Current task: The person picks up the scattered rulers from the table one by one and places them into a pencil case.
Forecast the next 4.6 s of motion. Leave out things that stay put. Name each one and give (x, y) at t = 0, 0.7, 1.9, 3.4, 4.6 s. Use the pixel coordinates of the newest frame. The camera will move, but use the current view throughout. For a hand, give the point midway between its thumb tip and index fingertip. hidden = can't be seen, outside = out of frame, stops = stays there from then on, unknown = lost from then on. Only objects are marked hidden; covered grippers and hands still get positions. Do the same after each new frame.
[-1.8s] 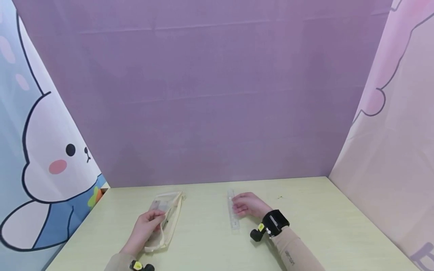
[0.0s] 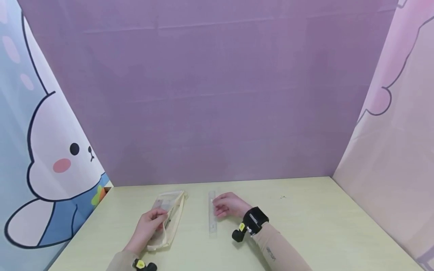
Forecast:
clear plastic ruler: (212, 214) (203, 216) (184, 220) hidden hidden
right hand: (211, 205) (202, 206) (184, 211) (171, 212) (190, 207)

